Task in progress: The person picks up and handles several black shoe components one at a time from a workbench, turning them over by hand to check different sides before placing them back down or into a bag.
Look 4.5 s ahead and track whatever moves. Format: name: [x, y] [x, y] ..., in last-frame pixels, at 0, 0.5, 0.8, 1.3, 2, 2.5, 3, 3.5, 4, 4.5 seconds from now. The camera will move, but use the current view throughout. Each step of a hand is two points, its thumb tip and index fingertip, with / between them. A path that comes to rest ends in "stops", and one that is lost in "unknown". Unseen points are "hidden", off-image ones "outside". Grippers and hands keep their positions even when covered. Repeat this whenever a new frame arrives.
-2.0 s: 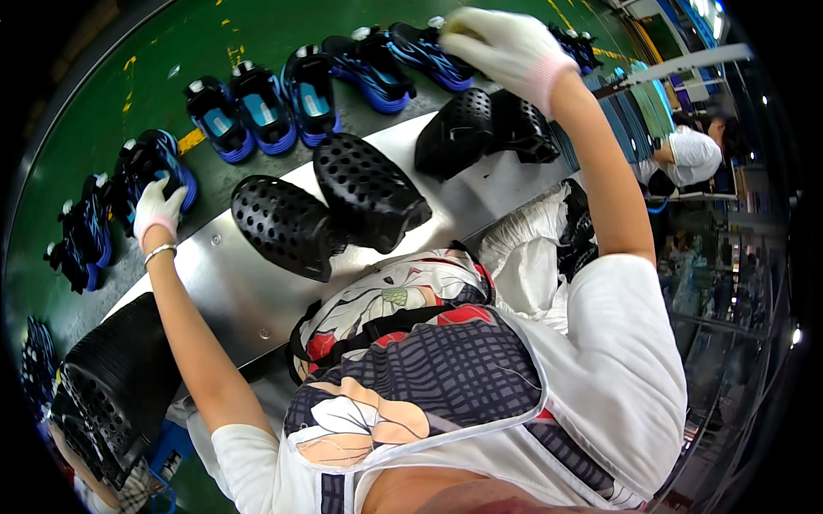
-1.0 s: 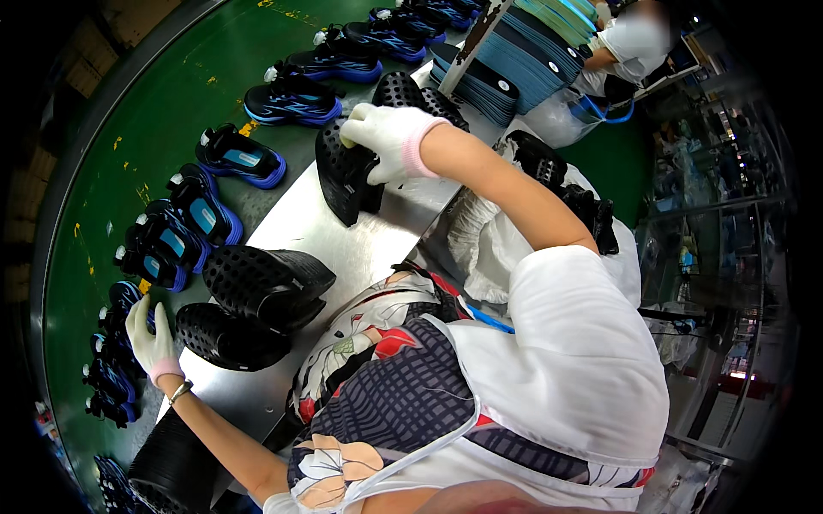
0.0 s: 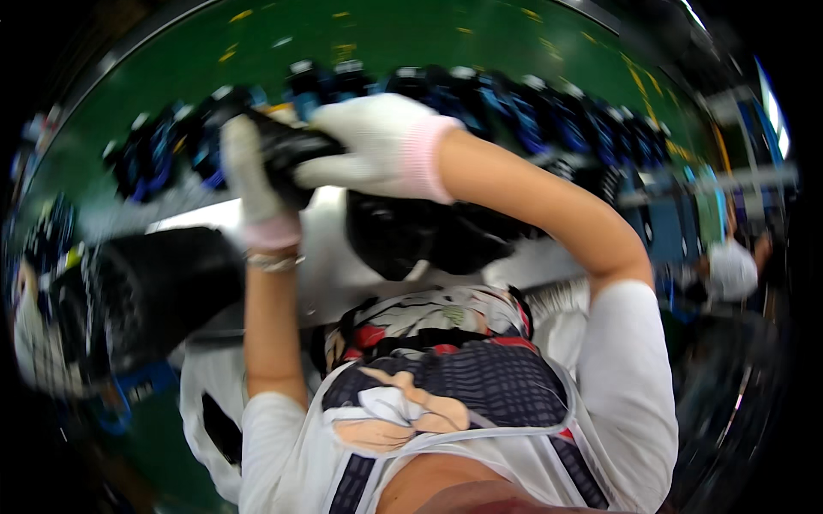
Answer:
black perforated shoe insert: [285, 154] [314, 116] [312, 107] [296, 102] hidden hidden hidden hidden hidden hidden
black perforated shoe insert: [596, 193] [596, 193] [596, 193] [596, 193] [596, 193] [596, 193] [596, 193] [597, 192] [500, 73] [284, 97]
left hand: [228, 122]/[253, 107] [289, 135]/[287, 126] [329, 130]/[320, 121] [331, 137]/[320, 136] [328, 141]/[318, 142] [311, 139]/[298, 126] [318, 141]/[310, 130] [334, 136]/[324, 123] [336, 80]/[341, 64] [282, 103]/[310, 69]
right hand: [310, 177]/[333, 146] [332, 128]/[366, 112] [321, 106]/[351, 91] [304, 122]/[318, 111] [294, 111]/[293, 108] [426, 75]/[428, 70] [629, 202]/[630, 196] [600, 220]/[607, 206] [531, 143]/[540, 120] [364, 145]/[371, 120]

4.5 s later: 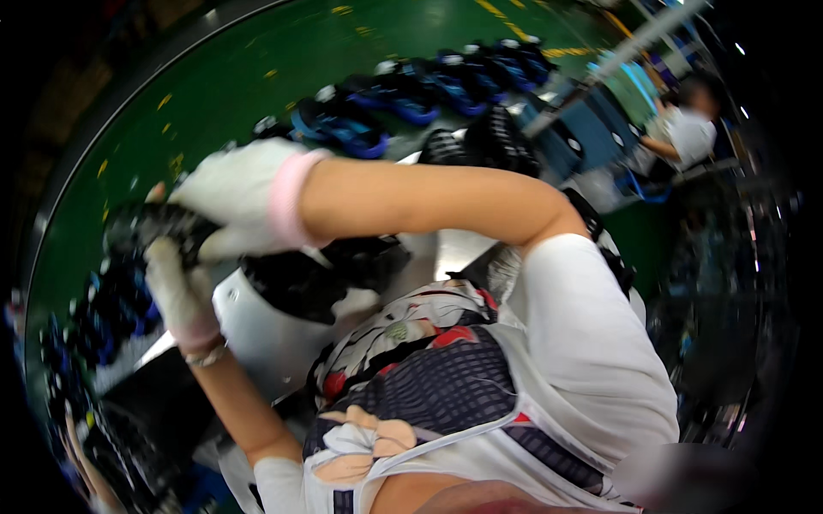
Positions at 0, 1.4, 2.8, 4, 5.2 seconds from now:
black perforated shoe insert: [157, 231] [244, 182] hidden hidden hidden
black perforated shoe insert: [444, 167] [444, 167] [444, 167] [433, 168] [429, 126]
left hand: [151, 247]/[163, 197] [235, 222]/[229, 216] [208, 237]/[193, 231] [242, 226]/[227, 207] [199, 228]/[199, 211]
right hand: [220, 245]/[221, 216] [196, 210]/[214, 190] [331, 111]/[341, 101] [455, 191]/[454, 162] [456, 161]/[455, 116]

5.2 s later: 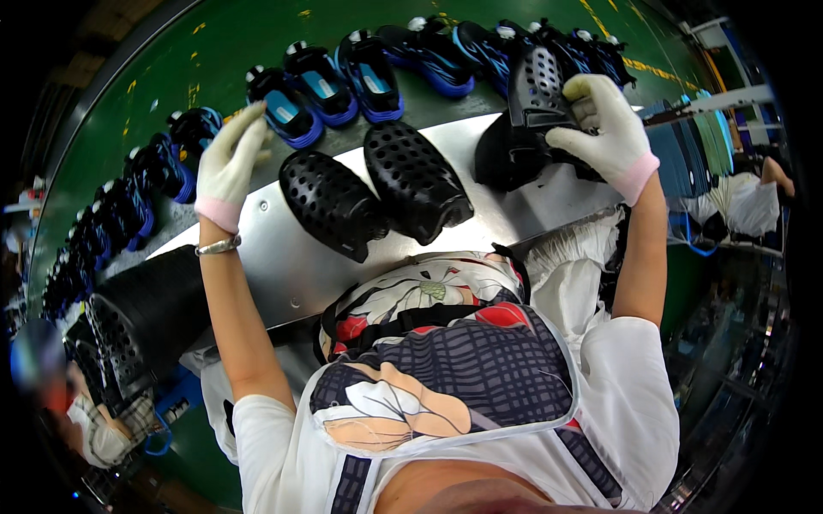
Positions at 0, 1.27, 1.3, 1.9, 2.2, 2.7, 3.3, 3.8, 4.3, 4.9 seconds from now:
black perforated shoe insert: [538, 93] [259, 101] [260, 100] hidden hidden hidden hidden hidden hidden hidden
black perforated shoe insert: [589, 127] [589, 127] [589, 127] [589, 127] [589, 127] [589, 127] [589, 127] [599, 130] [276, 87] [240, 131]
left hand: [258, 122]/[262, 106] [319, 138]/[311, 122] [320, 137]/[312, 122] [332, 142]/[321, 137] [328, 145]/[320, 135] [299, 136]/[287, 129] [251, 129]/[240, 107] [265, 122]/[258, 100] [204, 90]/[286, 53] [220, 122]/[238, 104]
right hand: [557, 136]/[567, 93] [307, 94]/[330, 77] [304, 91]/[326, 75] [307, 113]/[297, 104] [300, 106]/[293, 102] [298, 85]/[311, 74] [603, 154]/[607, 144] [593, 158]/[599, 142] [357, 142]/[334, 104] [273, 134]/[291, 107]

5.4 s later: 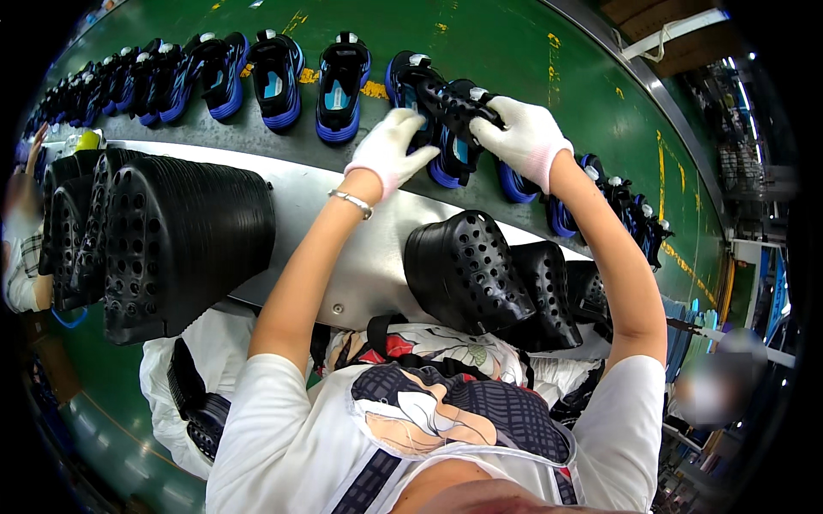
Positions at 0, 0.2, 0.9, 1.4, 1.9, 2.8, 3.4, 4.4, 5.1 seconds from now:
black perforated shoe insert: [590, 284] [590, 284] [590, 284] [590, 284] [590, 284] [584, 277] [611, 226] [438, 129] [420, 100]
left hand: [435, 149]/[422, 122] [432, 151]/[421, 141] [427, 154]/[416, 145] [421, 152]/[406, 144] [398, 136]/[382, 127] [395, 131]/[389, 106] [497, 136]/[486, 121] [403, 154]/[396, 134] [442, 151]/[436, 138]
right hand: [475, 124]/[483, 119] [460, 121]/[473, 120] [400, 108]/[411, 109] [395, 103]/[398, 99] [563, 146]/[556, 126] [579, 297]/[602, 277] [604, 273]/[633, 230] [453, 151]/[481, 153] [433, 104]/[453, 100]

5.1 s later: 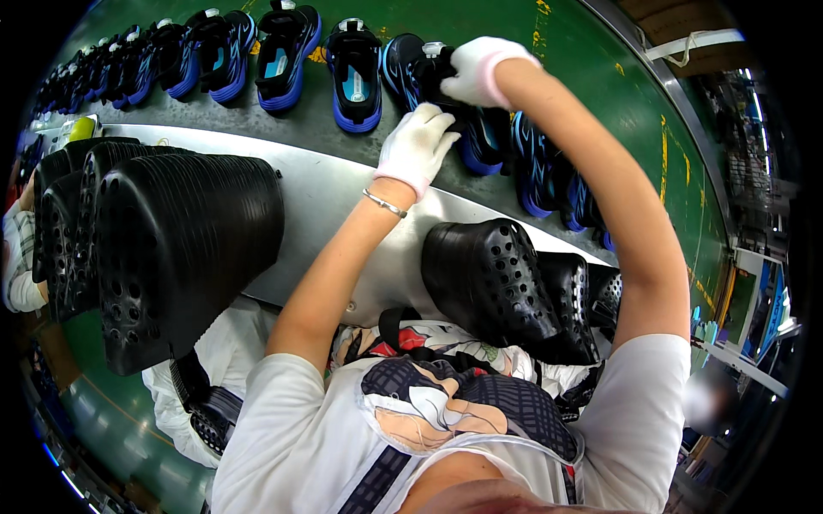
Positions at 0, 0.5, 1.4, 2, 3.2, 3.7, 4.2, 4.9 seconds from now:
black perforated shoe insert: [630, 289] [630, 289] [630, 289] [630, 289] [512, 167] [419, 124] [425, 98] hidden
left hand: [456, 137]/[450, 121] [452, 138]/[439, 129] [385, 109]/[382, 87] [408, 121]/[399, 97] [526, 152]/[539, 138] [409, 121]/[430, 106] [419, 140]/[405, 109] [418, 132]/[409, 124]
right hand: [449, 85]/[471, 81] [432, 93]/[432, 87] [597, 205]/[599, 202] [641, 332]/[641, 327] [580, 284]/[601, 250] [451, 184]/[485, 173] [442, 119]/[471, 124] [389, 91]/[403, 85]

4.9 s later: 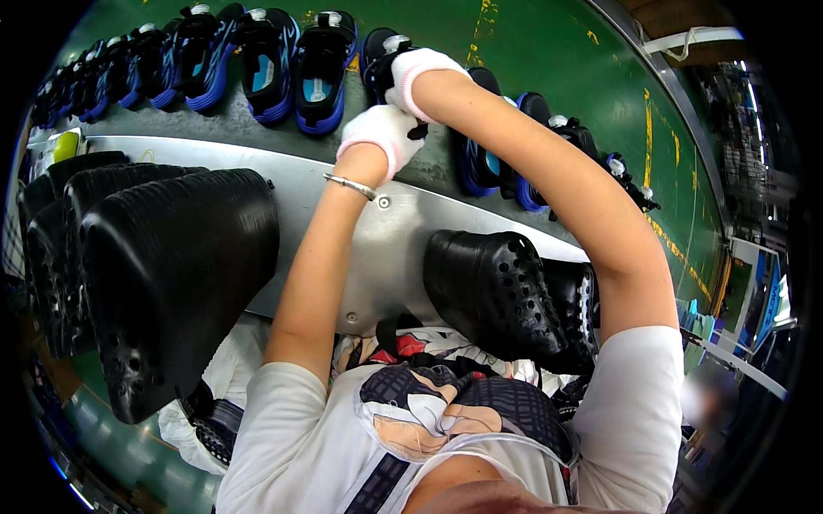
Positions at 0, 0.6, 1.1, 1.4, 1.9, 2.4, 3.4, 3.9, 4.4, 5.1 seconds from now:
black perforated shoe insert: [597, 289] [597, 289] [597, 289] [602, 286] [612, 295] [579, 228] [462, 109] hidden hidden hidden
left hand: [421, 137]/[411, 128] [406, 122]/[390, 107] [442, 162]/[443, 127] [433, 141]/[431, 118] [436, 151]/[432, 114] [580, 121]/[592, 147] [453, 155]/[453, 142] [455, 160]/[444, 146] [433, 147]/[424, 135] [425, 112]/[427, 78]
right hand: [390, 95]/[404, 89] [435, 88]/[439, 72] [652, 282]/[647, 274] [589, 298]/[608, 278] [595, 309]/[615, 291] [573, 264]/[609, 205] [480, 119]/[507, 115] [468, 119]/[462, 112] [433, 107]/[443, 93] [618, 308]/[628, 298]

